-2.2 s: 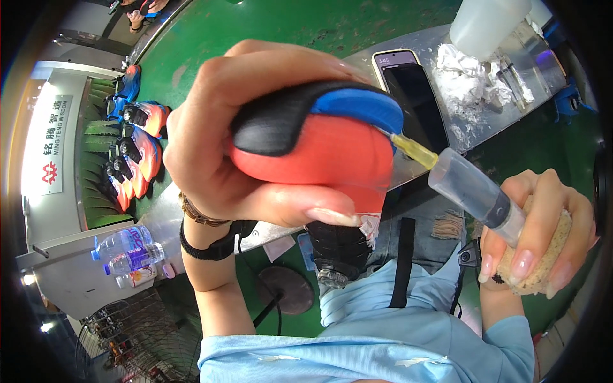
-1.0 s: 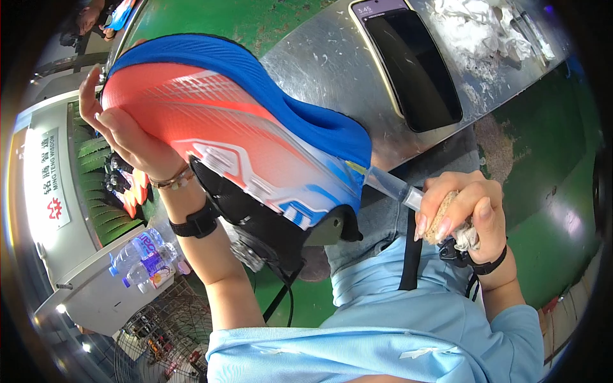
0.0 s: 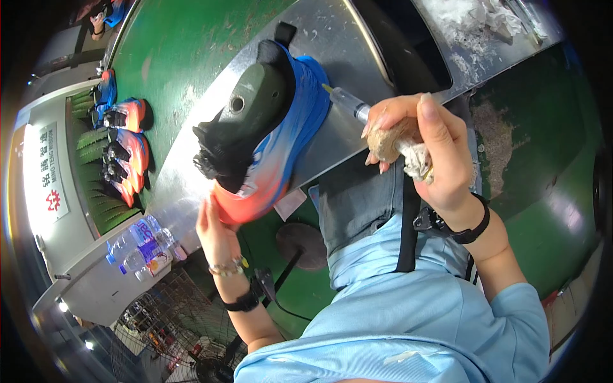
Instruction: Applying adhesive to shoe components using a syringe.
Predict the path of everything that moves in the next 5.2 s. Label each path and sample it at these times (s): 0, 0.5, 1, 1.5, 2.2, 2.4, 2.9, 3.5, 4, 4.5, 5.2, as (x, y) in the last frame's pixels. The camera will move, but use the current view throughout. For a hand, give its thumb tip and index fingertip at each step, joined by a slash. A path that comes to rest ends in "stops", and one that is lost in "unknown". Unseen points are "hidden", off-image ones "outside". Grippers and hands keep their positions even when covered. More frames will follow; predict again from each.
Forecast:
coral and blue sneaker: (263, 129) (300, 160) (306, 159) (340, 130) (329, 86) (338, 86) (213, 45) (129, 108) stops
glue syringe with padded grip: (359, 109) (358, 157) (437, 213) (497, 210) (490, 189) (486, 194) (571, 169) (522, 36) (530, 74) (538, 78) (522, 75)
left hand: (208, 199)/(213, 187) (320, 240)/(322, 204) (355, 224)/(378, 166) (403, 155)/(410, 87) (409, 76)/(419, 67) (404, 71)/(414, 70) (243, 48)/(268, 40) (138, 95)/(152, 79) unknown
right hand: (435, 100)/(384, 128) (445, 141)/(389, 169) (524, 236)/(482, 249) (555, 287)/(524, 291) (543, 306)/(496, 280) (533, 310)/(489, 276) (584, 275)/(571, 231) (564, 91)/(542, 74) (571, 107)/(548, 108) (573, 120)/(553, 113) (565, 103)/(537, 89)

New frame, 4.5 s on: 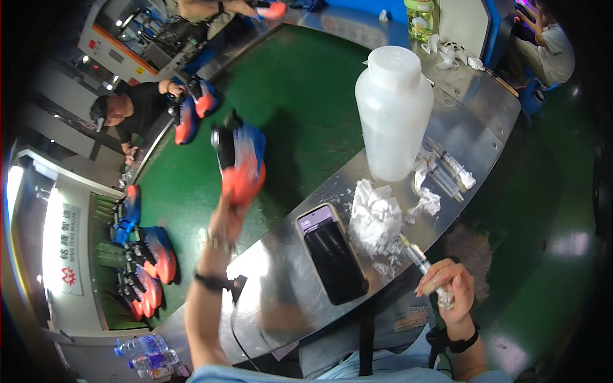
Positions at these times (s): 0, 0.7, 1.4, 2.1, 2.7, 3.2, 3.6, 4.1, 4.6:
coral and blue sneaker: (239, 158) (237, 370) (263, 351) (243, 340) (243, 320) (248, 314) (253, 307) (261, 310) (279, 330)
glue syringe with padded grip: (421, 262) (400, 273) (342, 379) (321, 349) (308, 346) (324, 343) (313, 327) (300, 320) (302, 336)
left hand: (227, 191)/(236, 186) (195, 354)/(197, 344) outside/(224, 336) (218, 358)/(188, 289) (152, 288)/(167, 283) (154, 265)/(167, 257) (181, 273)/(201, 271) (225, 347)/(235, 340) (289, 374)/(293, 354)
right hand: (460, 276)/(437, 281) (442, 275)/(415, 276) outside (385, 366)/outside (359, 348)/(342, 366) (364, 348)/(348, 360) (348, 337)/(332, 346) (331, 320)/(315, 329) (336, 336)/(319, 346)

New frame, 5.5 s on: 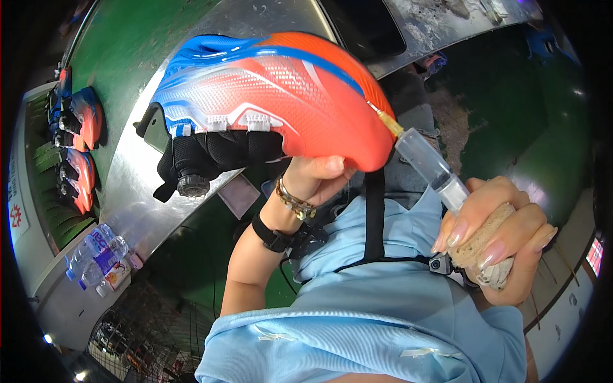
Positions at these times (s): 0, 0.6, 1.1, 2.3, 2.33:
coral and blue sneaker: (268, 105) (287, 84) (275, 20) (105, 66) (105, 66)
glue syringe with padded grip: (433, 170) (461, 146) (453, 122) (494, 34) (484, 25)
left hand: (333, 165)/(353, 106) (360, 107)/(375, 63) (351, 23)/(363, 21) (143, 112)/(128, 99) (151, 121)/(133, 106)
right hand: (551, 234)/(485, 260) (552, 245)/(493, 240) (530, 279)/(471, 239) (532, 79)/(507, 63) (526, 73)/(502, 56)

